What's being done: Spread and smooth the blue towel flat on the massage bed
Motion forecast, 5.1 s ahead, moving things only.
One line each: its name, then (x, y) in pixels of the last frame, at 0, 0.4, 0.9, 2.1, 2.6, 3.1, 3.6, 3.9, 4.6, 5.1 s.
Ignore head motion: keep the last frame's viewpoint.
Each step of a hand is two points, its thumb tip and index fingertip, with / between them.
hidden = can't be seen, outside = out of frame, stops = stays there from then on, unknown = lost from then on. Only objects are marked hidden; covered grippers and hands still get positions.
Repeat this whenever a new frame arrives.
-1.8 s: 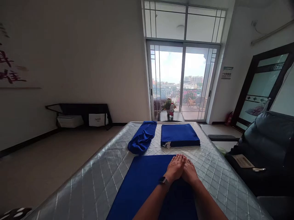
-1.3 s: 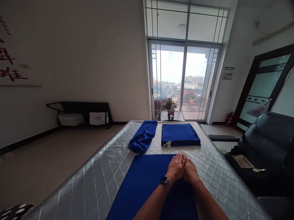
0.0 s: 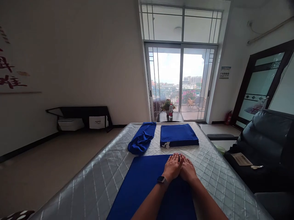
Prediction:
left hand: (183, 161)/(180, 155) (182, 161)/(179, 155) (181, 161)/(179, 154) (176, 161)/(175, 155) (175, 162)/(175, 155) (173, 161)/(172, 155) (170, 162)/(170, 155) (166, 162)/(167, 155) (164, 162)/(164, 155) (159, 162)/(159, 155)

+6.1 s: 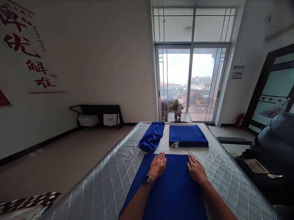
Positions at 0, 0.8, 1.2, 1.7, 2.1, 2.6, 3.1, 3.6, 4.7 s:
left hand: (164, 161)/(166, 154) (161, 160)/(163, 153) (159, 159)/(161, 153) (154, 159)/(156, 153) (149, 158)/(151, 152) (147, 159)/(150, 153) unknown

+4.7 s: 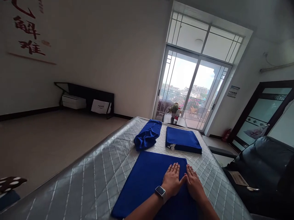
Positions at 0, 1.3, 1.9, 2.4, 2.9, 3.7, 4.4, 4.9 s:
left hand: (185, 176)/(180, 166) (186, 176)/(182, 166) (184, 175)/(176, 165) (180, 174)/(172, 164) (171, 173)/(165, 163) (166, 171)/(160, 160) (150, 168)/(147, 159) (149, 167)/(145, 158)

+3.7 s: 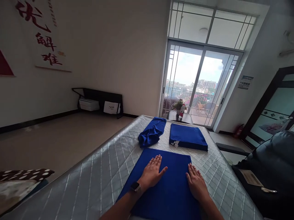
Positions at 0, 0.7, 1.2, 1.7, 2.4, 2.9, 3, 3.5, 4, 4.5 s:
left hand: (167, 168)/(162, 158) (152, 165)/(149, 156) (151, 164)/(148, 155) (151, 165)/(148, 156) (152, 164)/(148, 154) (199, 190)/(196, 175) (199, 189)/(197, 175) (196, 190)/(192, 175) (191, 187)/(186, 173) (185, 186)/(179, 172)
right hand: (187, 175)/(189, 166) (187, 175)/(189, 165) (187, 175)/(188, 165) (187, 182)/(189, 171) (187, 186)/(190, 174) (189, 191)/(188, 176) (189, 191)/(188, 176) (190, 190)/(188, 176) (190, 187)/(190, 175) (189, 186)/(190, 175)

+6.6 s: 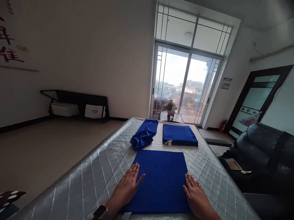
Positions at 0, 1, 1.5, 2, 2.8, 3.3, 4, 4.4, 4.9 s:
right hand: (184, 187)/(185, 176) (184, 190)/(185, 178) (183, 194)/(183, 179) (185, 191)/(184, 179) (184, 190)/(185, 178) (183, 190)/(185, 177) (184, 189)/(185, 178) (185, 188)/(185, 177) (185, 191)/(186, 179)

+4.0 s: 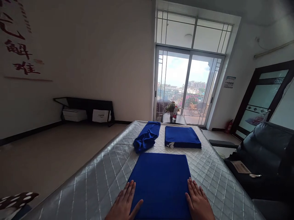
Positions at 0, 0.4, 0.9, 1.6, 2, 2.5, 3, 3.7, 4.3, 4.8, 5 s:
right hand: (186, 194)/(187, 182) (187, 193)/(187, 181) (187, 197)/(188, 183) (185, 199)/(188, 184) (186, 199)/(187, 185) (186, 199)/(188, 184) (186, 198)/(187, 184) (185, 195)/(189, 181) (181, 171)/(184, 163) stops

